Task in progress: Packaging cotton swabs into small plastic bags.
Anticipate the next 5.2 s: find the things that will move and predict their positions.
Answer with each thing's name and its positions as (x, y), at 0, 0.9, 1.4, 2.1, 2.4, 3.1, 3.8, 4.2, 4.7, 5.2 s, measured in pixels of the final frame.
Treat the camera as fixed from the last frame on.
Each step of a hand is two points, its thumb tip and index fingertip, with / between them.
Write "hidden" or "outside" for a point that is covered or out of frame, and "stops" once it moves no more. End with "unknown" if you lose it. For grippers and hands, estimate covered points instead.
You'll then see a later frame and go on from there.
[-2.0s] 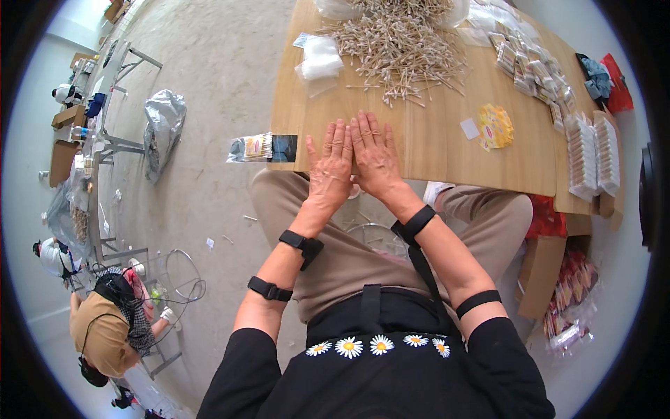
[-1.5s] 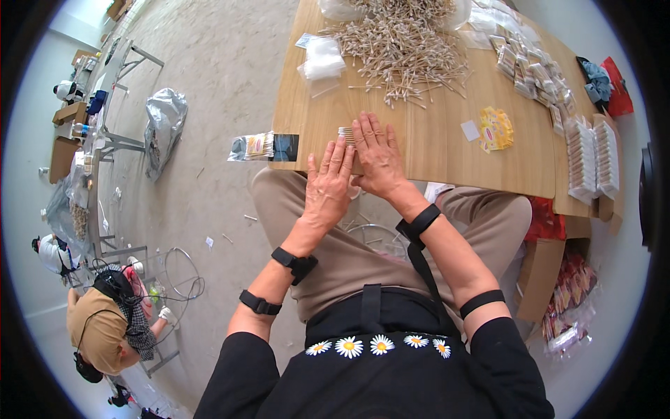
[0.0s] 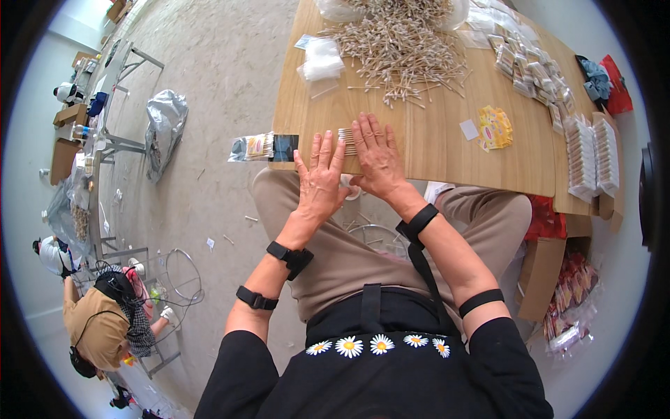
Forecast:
small plastic bag with yellow label: (254, 147) (254, 147) (254, 147) (254, 147) (254, 147) (254, 147) (254, 147) (254, 147) (267, 148) (274, 150)
left hand: (349, 190)/(343, 142) (347, 192)/(329, 140) (350, 185)/(326, 133) (352, 177)/(344, 128) (347, 174)/(342, 129) (349, 180)/(330, 131) (351, 167)/(340, 130) (280, 179)/(264, 169) (260, 147)/(270, 148) (268, 137)/(275, 141)

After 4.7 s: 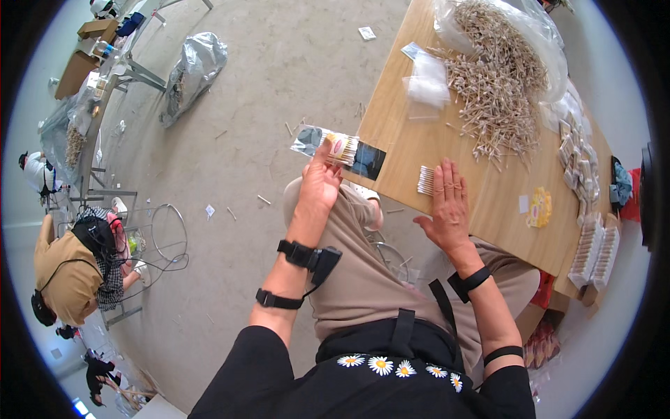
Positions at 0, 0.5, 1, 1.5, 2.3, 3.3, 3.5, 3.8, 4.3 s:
row of cotton swabs: (428, 181) (424, 179) (358, 155) (349, 150) (361, 156) (350, 152) (347, 152) (344, 152) hidden
left hand: (325, 142)/(329, 143) (330, 131)/(335, 137) (331, 132)/(337, 136) (326, 130)/(328, 131) (327, 130)/(326, 132) (313, 131)/(314, 132) stops
right hand: (419, 220)/(440, 167) (410, 221)/(437, 166) (357, 197)/(372, 141) (346, 177)/(366, 133) (351, 190)/(381, 141) (344, 189)/(369, 138) stops

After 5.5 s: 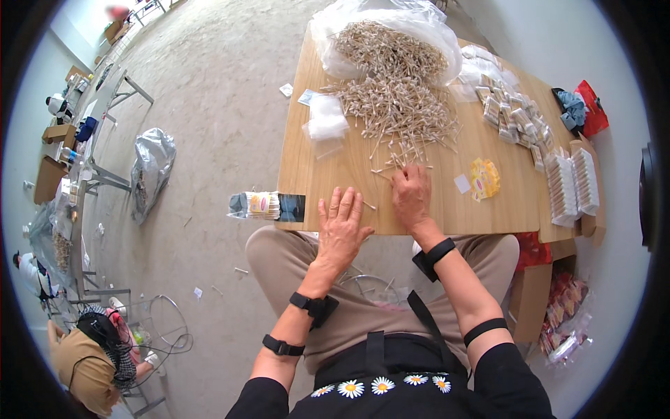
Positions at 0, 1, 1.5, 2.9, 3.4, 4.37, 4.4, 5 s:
right hand: (397, 184)/(397, 181) (404, 167)/(403, 166) (413, 167)/(414, 166) (386, 173)/(383, 168) (388, 181)/(386, 178) (374, 187)/(374, 180) (375, 187)/(376, 179) (394, 176)/(395, 175)

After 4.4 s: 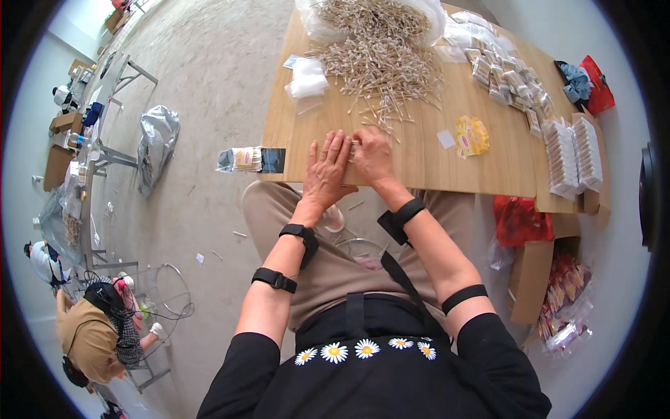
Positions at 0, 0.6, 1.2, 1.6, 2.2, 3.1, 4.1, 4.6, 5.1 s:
right hand: (358, 145)/(358, 137) (377, 134)/(379, 133) (368, 138)/(368, 138) (361, 136)/(359, 133) (364, 137)/(363, 136) (378, 141)/(380, 136) (384, 121)/(390, 121) (393, 126)/(392, 127) (402, 129)/(404, 132)

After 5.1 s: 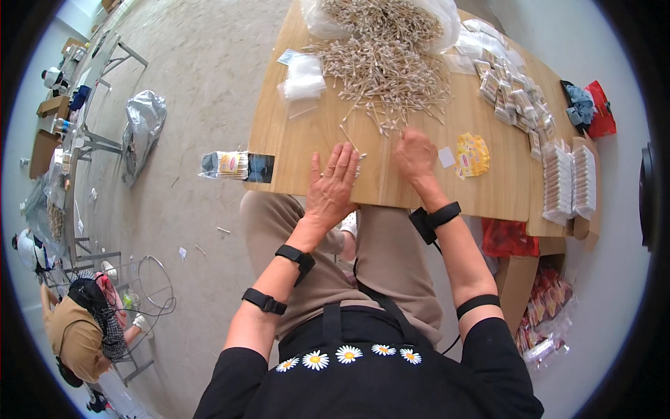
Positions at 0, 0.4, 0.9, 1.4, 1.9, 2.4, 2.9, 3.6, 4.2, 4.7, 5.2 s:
right hand: (401, 139)/(403, 141) (374, 148)/(378, 148) (371, 130)/(372, 129) (395, 133)/(397, 134) (369, 140)/(368, 139) (369, 141)/(367, 139) (386, 133)/(386, 132) (370, 139)/(369, 139) (384, 131)/(380, 125) (389, 129)/(394, 108) (343, 195)/(350, 147)

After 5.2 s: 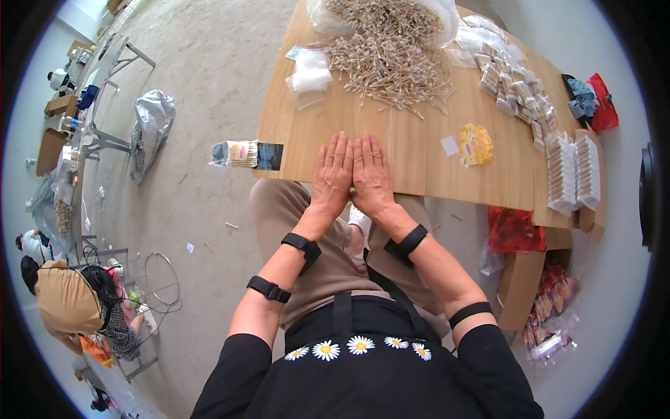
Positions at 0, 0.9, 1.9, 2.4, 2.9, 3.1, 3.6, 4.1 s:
row of cotton swabs: (353, 157) (336, 158) (333, 160) stops
left hand: (345, 174)/(350, 141) (331, 187)/(327, 144) (327, 201)/(320, 169) (333, 200)/(322, 168) (336, 198)/(325, 166) stops
right hand: (350, 186)/(357, 138) (342, 178)/(345, 141) (341, 190)/(345, 146) stops

